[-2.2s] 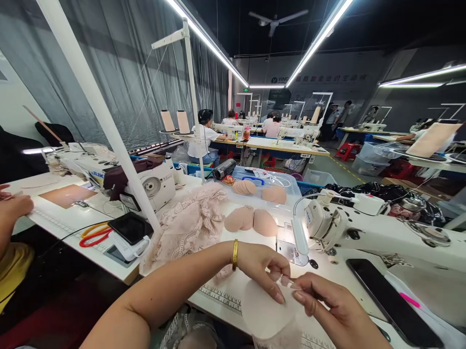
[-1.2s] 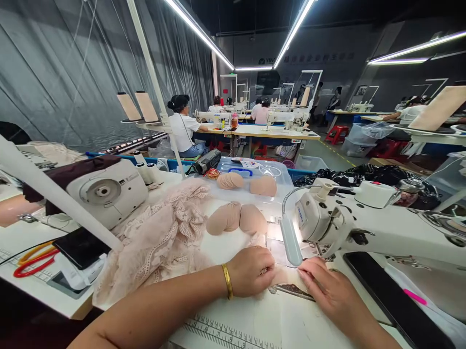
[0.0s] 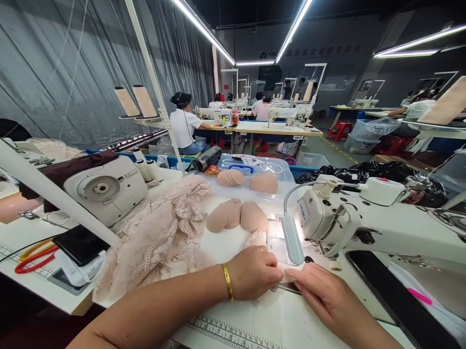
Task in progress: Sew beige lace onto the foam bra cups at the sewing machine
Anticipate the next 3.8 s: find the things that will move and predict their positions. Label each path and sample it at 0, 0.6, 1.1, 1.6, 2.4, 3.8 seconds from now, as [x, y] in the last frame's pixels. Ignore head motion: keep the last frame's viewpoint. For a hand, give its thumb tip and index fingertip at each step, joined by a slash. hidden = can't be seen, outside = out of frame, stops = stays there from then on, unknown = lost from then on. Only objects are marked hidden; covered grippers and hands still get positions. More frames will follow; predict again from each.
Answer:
left hand: [277, 281]/[271, 281] [272, 281]/[261, 281] [272, 283]/[261, 283] [274, 285]/[270, 278] [277, 284]/[270, 281] [286, 262]/[274, 260]
right hand: [301, 283]/[288, 278] [302, 286]/[292, 291] [306, 283]/[302, 292] [306, 285]/[294, 286] [303, 291]/[290, 289] [305, 269]/[296, 269]

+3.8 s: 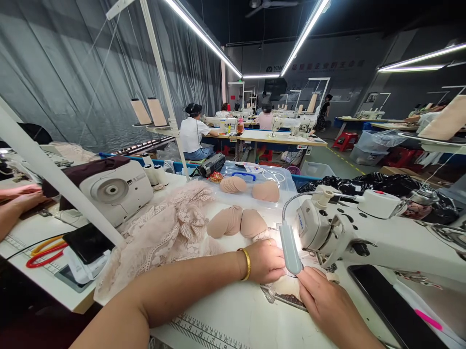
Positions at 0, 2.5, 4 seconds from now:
beige foam bra cup with lace: [287, 282] [269, 333] [285, 329]
left hand: [285, 273]/[273, 270] [251, 314]/[257, 298] [258, 348]/[252, 343]

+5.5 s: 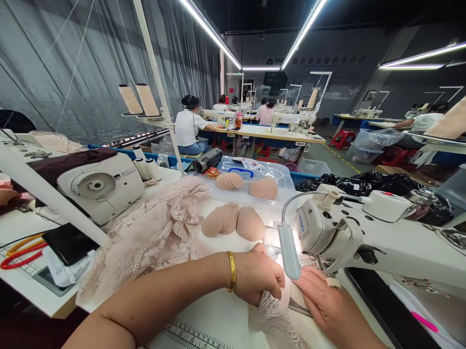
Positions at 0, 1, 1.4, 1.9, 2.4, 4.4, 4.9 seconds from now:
beige foam bra cup with lace: [281, 293] [280, 284] [286, 284] [284, 277] [277, 264] [286, 274] [283, 266]
left hand: [269, 305]/[266, 304] [263, 270]/[265, 279] [271, 271]/[271, 277] unknown
right hand: [308, 289]/[288, 277] [309, 299]/[294, 301] [313, 291]/[297, 280] [313, 280]/[304, 273] [295, 291]/[287, 278] [314, 284]/[297, 264] [314, 280]/[304, 271]

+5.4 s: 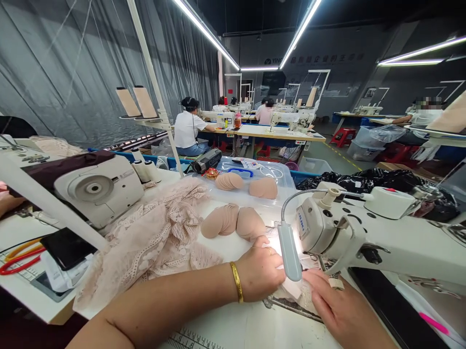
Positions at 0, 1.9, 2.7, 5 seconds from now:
beige foam bra cup with lace: [284, 267] [276, 233] stops
beige lace piece: hidden [221, 338] outside [255, 263]
right hand: [316, 288]/[302, 278] [260, 346]/[253, 306] [275, 322]/[279, 343] [295, 304]/[277, 294]

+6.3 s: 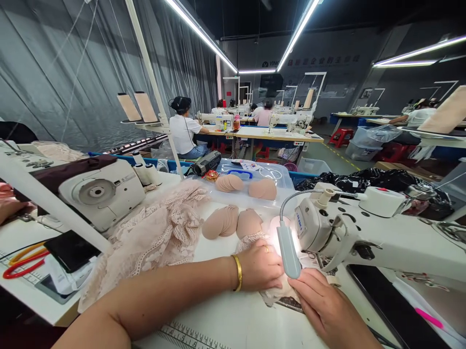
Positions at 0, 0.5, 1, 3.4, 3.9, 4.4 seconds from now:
beige lace piece: [271, 276] [274, 273] [276, 264] [238, 263] stops
left hand: [283, 287]/[273, 273] [280, 276]/[274, 268] [272, 257]/[269, 258] outside/[306, 311] [295, 260]/[282, 254] [308, 325]/[304, 324]

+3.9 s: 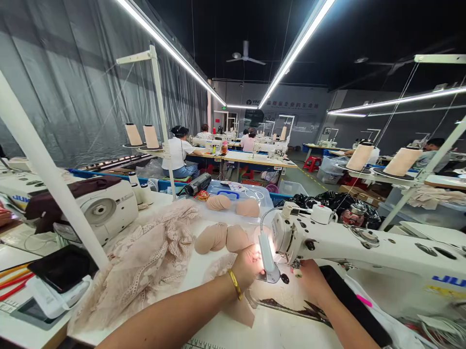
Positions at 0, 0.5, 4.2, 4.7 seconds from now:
left hand: [275, 263]/[265, 261] [285, 315]/[283, 317] [268, 266]/[264, 275] [245, 281]/[248, 286]

